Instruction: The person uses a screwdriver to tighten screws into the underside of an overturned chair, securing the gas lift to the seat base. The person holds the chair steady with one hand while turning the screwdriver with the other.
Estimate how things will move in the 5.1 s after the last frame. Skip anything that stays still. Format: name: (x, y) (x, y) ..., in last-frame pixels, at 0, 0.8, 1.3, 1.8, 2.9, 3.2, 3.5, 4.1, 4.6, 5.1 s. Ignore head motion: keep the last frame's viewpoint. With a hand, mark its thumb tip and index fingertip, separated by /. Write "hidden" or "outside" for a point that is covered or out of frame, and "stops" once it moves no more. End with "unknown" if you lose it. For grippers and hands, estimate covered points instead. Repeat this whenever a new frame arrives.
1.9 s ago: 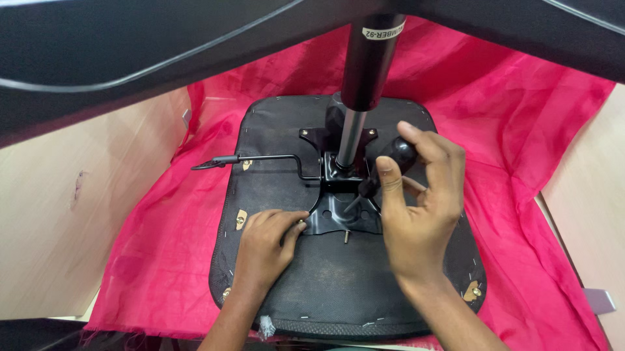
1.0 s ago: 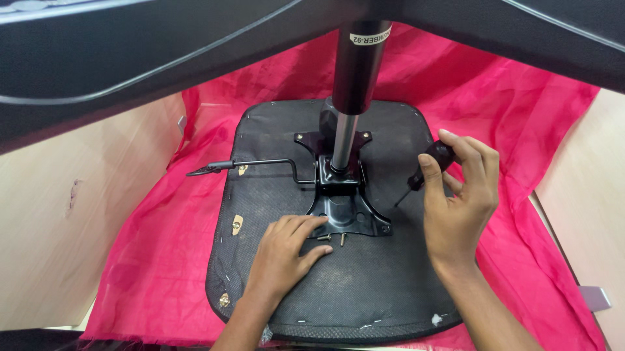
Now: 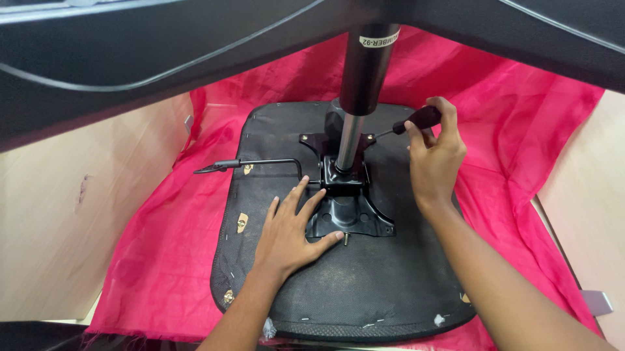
black-handled screwdriver: (408, 124) (397, 108) (397, 97) (387, 92) (390, 94) stops
right hand: (411, 125)/(432, 102) (400, 98)/(415, 68) (399, 75)/(414, 59) (384, 69)/(396, 49) (401, 68)/(401, 47) (398, 71)/(404, 53) (394, 72)/(402, 52) (401, 75)/(405, 58) (395, 76)/(406, 57) (399, 64)/(410, 43)

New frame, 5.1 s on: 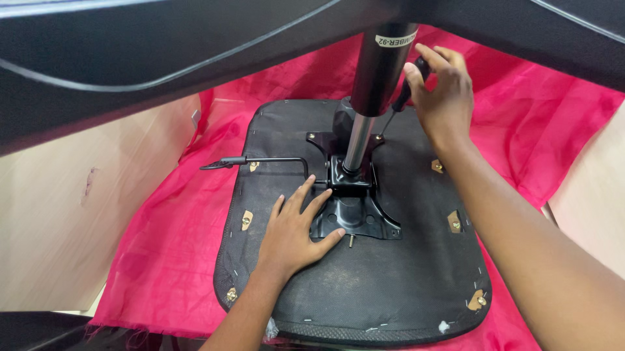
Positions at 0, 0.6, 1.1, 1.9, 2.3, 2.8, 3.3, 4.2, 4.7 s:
right hand: (410, 66)/(423, 44) (413, 76)/(425, 58) (422, 82)/(438, 61) (426, 66)/(431, 48) (424, 69)/(427, 49) (425, 72)/(424, 50) (423, 63)/(424, 45) (426, 67)/(428, 44) (420, 69)/(424, 45)

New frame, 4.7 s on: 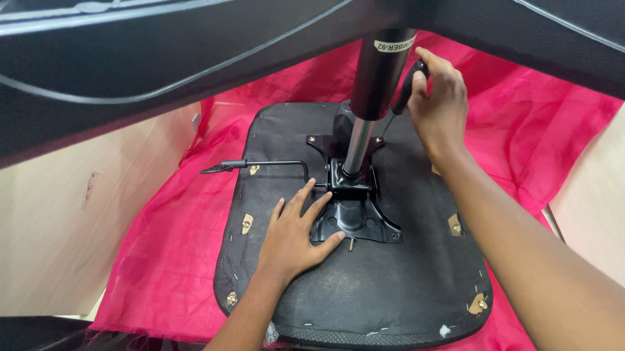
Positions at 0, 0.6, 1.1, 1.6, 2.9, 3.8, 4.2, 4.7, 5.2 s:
right hand: (419, 71)/(423, 47) (412, 75)/(425, 59) (411, 77)/(421, 64) (413, 76)/(423, 63) (421, 70)/(424, 47) (422, 79)/(427, 56) (419, 77)/(424, 59) (421, 74)/(428, 50) (426, 74)/(434, 48)

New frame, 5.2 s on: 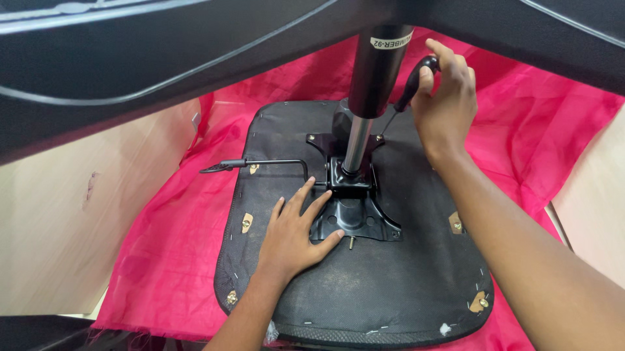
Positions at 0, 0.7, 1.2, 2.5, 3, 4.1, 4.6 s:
right hand: (425, 71)/(433, 45) (415, 73)/(429, 54) (416, 69)/(431, 51) (407, 71)/(419, 56) (408, 68)/(426, 46) (410, 73)/(421, 57) (412, 74)/(421, 57)

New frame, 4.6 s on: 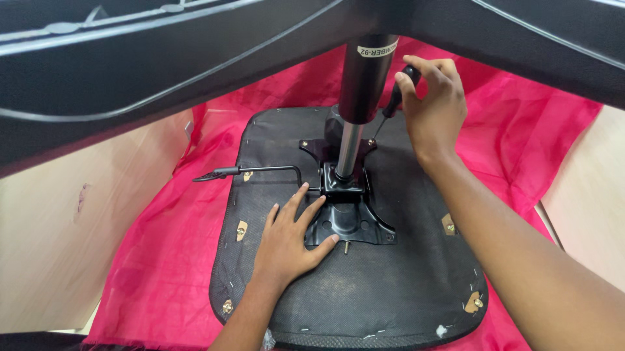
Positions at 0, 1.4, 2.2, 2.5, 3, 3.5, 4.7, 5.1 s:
right hand: (402, 79)/(410, 62) (403, 77)/(417, 52) (415, 75)/(420, 42) (403, 78)/(410, 62) (404, 78)/(410, 60) (400, 76)/(405, 58) (395, 77)/(410, 58) (408, 70)/(413, 53)

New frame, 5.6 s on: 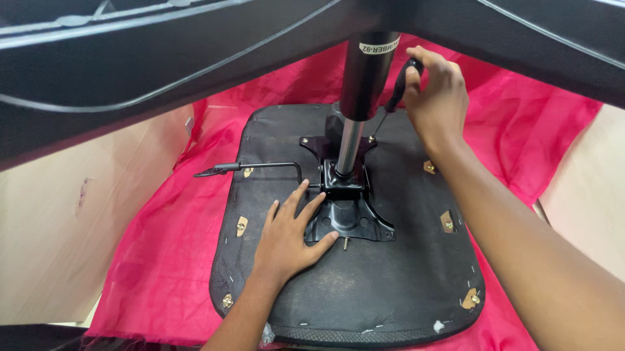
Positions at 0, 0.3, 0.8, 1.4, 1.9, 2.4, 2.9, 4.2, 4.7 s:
right hand: (413, 68)/(412, 46) (401, 68)/(403, 53) (402, 67)/(405, 38) (405, 66)/(406, 48) (398, 67)/(405, 48) (403, 74)/(408, 59) (399, 66)/(405, 53) (401, 63)/(406, 49) (408, 62)/(415, 39)

